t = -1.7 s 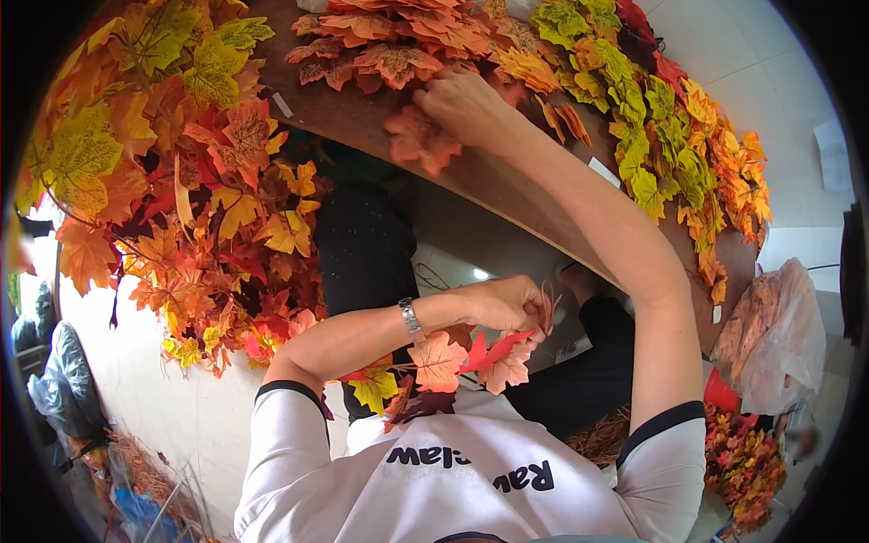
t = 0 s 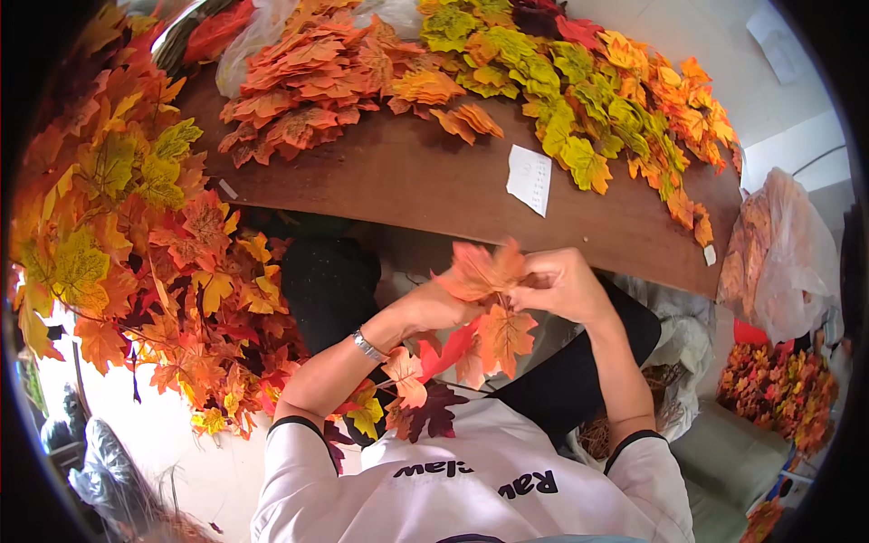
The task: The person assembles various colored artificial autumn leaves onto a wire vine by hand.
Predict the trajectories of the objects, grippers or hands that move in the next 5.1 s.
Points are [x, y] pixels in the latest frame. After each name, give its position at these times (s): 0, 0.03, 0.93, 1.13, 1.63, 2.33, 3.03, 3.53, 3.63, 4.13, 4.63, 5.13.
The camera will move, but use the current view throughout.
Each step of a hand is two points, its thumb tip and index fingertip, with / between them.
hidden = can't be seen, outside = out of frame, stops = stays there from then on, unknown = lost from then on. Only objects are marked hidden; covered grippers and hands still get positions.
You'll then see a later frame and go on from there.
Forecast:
wire vine garland with autumn leaves: [424, 364] [423, 365] [461, 348] [456, 345] [472, 366] [482, 369] [484, 370] [480, 370] [478, 370] [476, 369] [469, 356] [469, 377]
coral-orange speckled leaf sprig: [494, 299] [499, 296] [527, 237] [527, 266] [618, 228] [529, 249] [532, 250] [527, 263] [531, 258] [549, 271] [518, 253] [511, 303]
left hand: [490, 316]/[499, 295] [495, 318]/[503, 299] [499, 285]/[501, 275] [477, 259]/[482, 250] [511, 301]/[514, 302] [514, 305]/[514, 273] [516, 309]/[517, 317] [512, 309]/[520, 287] [512, 303]/[518, 275] [508, 308]/[507, 290] [492, 280]/[495, 279] [483, 307]/[488, 295]
right hand: [514, 290]/[510, 282] [521, 293]/[516, 284] [536, 261]/[528, 256] [525, 295]/[515, 286] [617, 261]/[609, 246] [536, 293]/[528, 281] [529, 295]/[528, 291] [523, 301]/[531, 305] [524, 299]/[528, 305] [517, 292]/[513, 290] [513, 287]/[505, 288] [617, 231]/[606, 241]

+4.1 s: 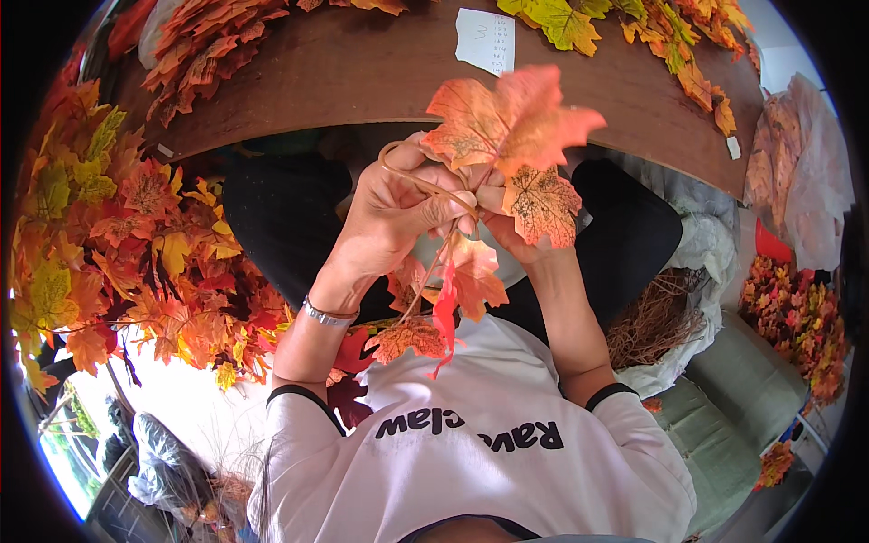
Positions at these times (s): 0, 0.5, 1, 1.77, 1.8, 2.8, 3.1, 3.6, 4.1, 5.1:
wire vine garland with autumn leaves: [429, 285] [424, 268] [429, 294] [448, 279] [450, 278] [427, 261] [429, 274] [405, 284] [409, 271] [398, 278]
coral-orange speckled leaf sprig: [516, 147] [469, 128] [471, 194] [489, 150] [498, 160] [506, 189] [506, 191] hidden hidden hidden
yellow maple leaf sprig: hidden hidden hidden hidden hidden hidden outside [559, 126] [574, 106] [532, 73]
left hand: [459, 201]/[458, 177] [438, 167]/[444, 166] [438, 203]/[441, 188] [470, 187]/[478, 168] [477, 190]/[485, 171] [485, 190]/[489, 187] [484, 190]/[487, 191] [477, 165]/[486, 159] [475, 137]/[484, 135] [473, 142]/[478, 123]
right hand: [476, 178]/[474, 177] [475, 173]/[465, 176] [611, 94]/[599, 108] [586, 122]/[576, 145] [594, 120]/[583, 143] outside unknown

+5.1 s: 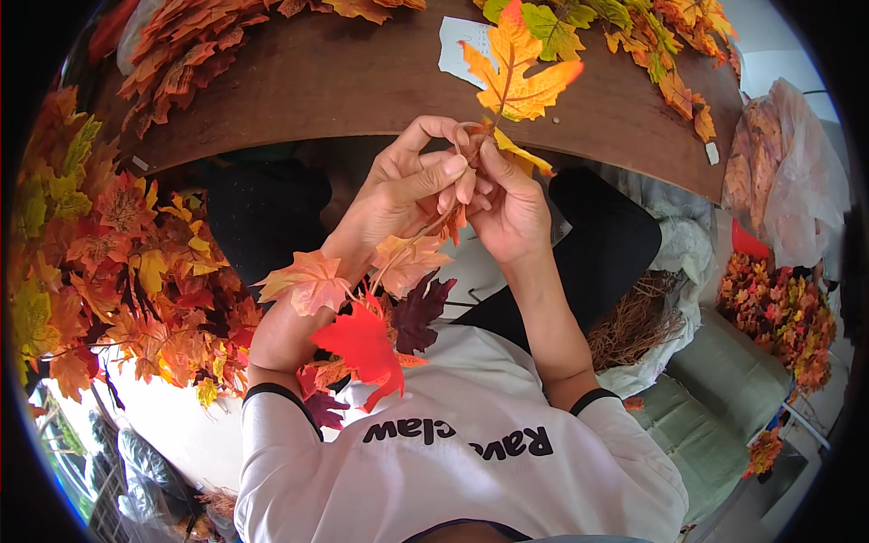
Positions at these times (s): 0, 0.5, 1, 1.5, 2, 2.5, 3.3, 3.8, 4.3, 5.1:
wire vine garland with autumn leaves: [383, 299] [381, 295] [396, 303] [420, 313] [435, 313] [438, 299] [460, 287] [458, 290] [443, 295] [437, 313]
yellow maple leaf sprig: [519, 88] [519, 96] [526, 141] [493, 207] [503, 172] [505, 198] [494, 159] [497, 164] [504, 156] hidden
orange maple leaf sprig: [703, 121] [703, 121] [703, 121] [703, 121] [703, 121] [703, 121] [701, 122] [709, 126] [705, 105] [484, 116]
left hand: [459, 160]/[463, 139] [456, 161]/[460, 142] [470, 174]/[473, 160] [484, 219]/[475, 200] [448, 168]/[458, 137] [462, 182]/[465, 151] [462, 179]/[465, 168] [466, 184]/[468, 170] [468, 170]/[469, 162] [460, 167]/[462, 155]
right hand: [491, 144]/[473, 144] [489, 151]/[468, 150] [478, 179]/[462, 161] [476, 203]/[483, 171] [502, 195]/[506, 155] [470, 233]/[434, 217] [702, 112]/[698, 101] [721, 108]/[718, 103] [711, 127]/[699, 114] [498, 143]/[471, 144]

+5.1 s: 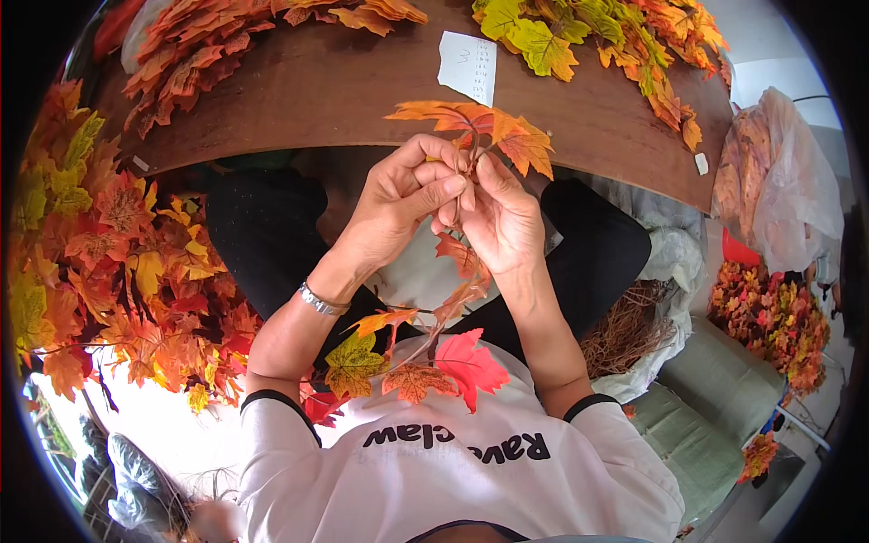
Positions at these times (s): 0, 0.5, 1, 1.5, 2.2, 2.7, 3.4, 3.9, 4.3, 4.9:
wire vine garland with autumn leaves: [434, 319] [434, 319] [434, 319] [434, 318] [433, 319] [434, 328] [430, 328] [421, 315] [420, 306] [413, 295]
yellow maple leaf sprig: hidden hidden hidden hidden [445, 150] [429, 197] [405, 272] [410, 289] [416, 279] [408, 261]
orange maple leaf sprig: [482, 129] [482, 135] [481, 127] [479, 129] [442, 234] [457, 233] [476, 246] [494, 199] [491, 178] [502, 180]
left hand: [459, 177]/[460, 166] [460, 181]/[461, 170] [460, 180]/[461, 169] [457, 176]/[456, 164] [443, 192]/[449, 202] [454, 183]/[466, 166] [423, 162]/[441, 140] [423, 118]/[425, 101] [419, 129]/[420, 111] [424, 164]/[421, 157]
right hand: [495, 155]/[469, 156] [495, 161]/[467, 163] [495, 160]/[468, 164] [483, 168]/[463, 162] [452, 228]/[463, 142] [462, 240]/[458, 215] [468, 258]/[463, 225] [505, 214]/[444, 202] [465, 177]/[437, 172] [476, 186]/[447, 192]

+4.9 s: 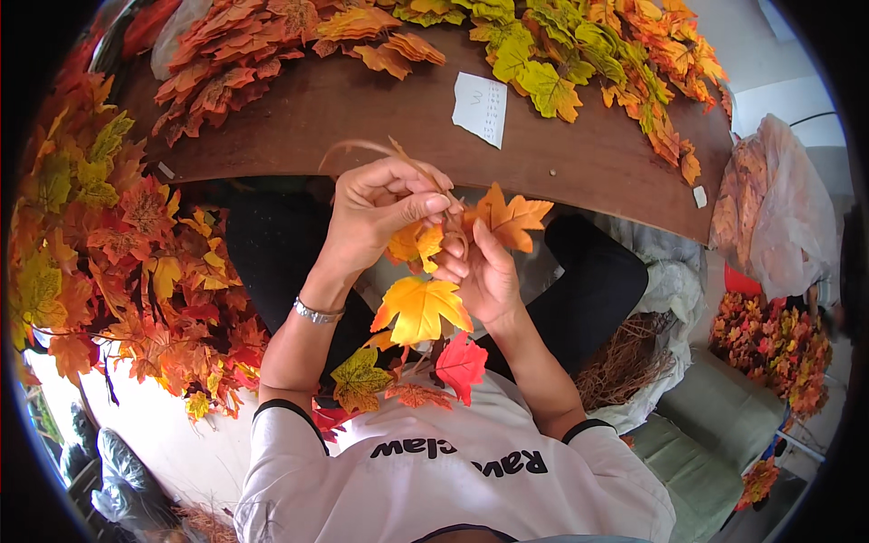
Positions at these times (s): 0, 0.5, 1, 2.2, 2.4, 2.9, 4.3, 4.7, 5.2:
wire vine garland with autumn leaves: [421, 319] [373, 316] [380, 302] [398, 296] [403, 314] [409, 313] [391, 299] [364, 303] [351, 299]
yellow maple leaf sprig: [418, 288] [361, 310] [345, 307] [366, 292] [371, 307] [383, 306] [361, 301] [332, 312] [321, 310]
orange maple leaf sprig: [505, 217] [453, 240] [434, 240] [455, 225] [466, 252] [466, 279] [453, 279] [415, 278] [399, 284]
red and purple leaf sprig: hidden hidden hidden [446, 150] [465, 175] [505, 102] [451, 146] [432, 167] [430, 170]
left hand: [436, 200]/[434, 194] [428, 198]/[425, 196] [400, 204]/[396, 200] [420, 190]/[417, 182] [434, 203]/[432, 196] [432, 199]/[431, 188] [410, 180]/[407, 175] [394, 183]/[399, 174] [396, 197]/[403, 193]
right hand: [482, 221]/[456, 226] [525, 153]/[511, 160] outside [453, 188]/[456, 168] [464, 223]/[458, 210] [467, 173]/[453, 184] [449, 211]/[433, 186] [453, 106]/[443, 93] outside

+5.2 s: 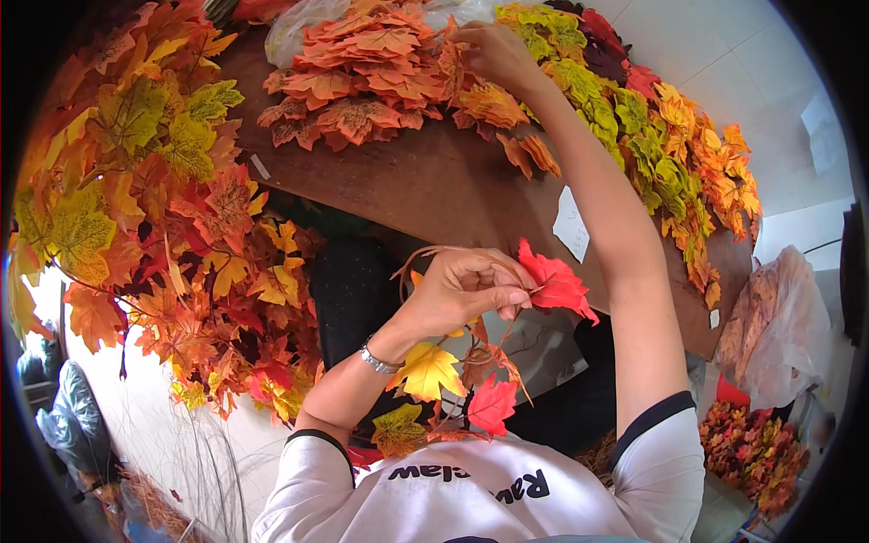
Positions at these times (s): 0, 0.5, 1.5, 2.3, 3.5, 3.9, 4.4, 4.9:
wire vine garland with autumn leaves: [459, 367] [464, 366] [484, 379] [482, 378] [484, 377] [481, 376] [479, 375] [470, 400]
yellow maple leaf sprig: [428, 369] [429, 368] [455, 377] [454, 376] [457, 377] [454, 377] [450, 371] [457, 380]
orange maple leaf sprig: [505, 364] [511, 356] [529, 369] [527, 369] [528, 369] [520, 373] [517, 372] hidden
red and purple leaf sprig: [554, 281] [539, 242] [541, 254] hidden hidden hidden [556, 246] [519, 281]
coral-orange speckled leaf sprig: [452, 57] [574, 74] [535, 225] [536, 222] [547, 228] [552, 240] [532, 280] [478, 318]
left hand: [522, 295]/[526, 292] [512, 262]/[513, 262] [531, 280]/[533, 278] [530, 282]/[529, 279] [532, 281]/[532, 276] [529, 274]/[529, 272] [485, 240]/[498, 225] [485, 298]/[492, 259]
right hand: [462, 46]/[455, 36] [584, 66]/[581, 64] [562, 267]/[545, 258] [561, 264]/[546, 260] [558, 271]/[550, 272] [542, 286]/[539, 271] [525, 303]/[526, 288] [511, 331]/[511, 309]

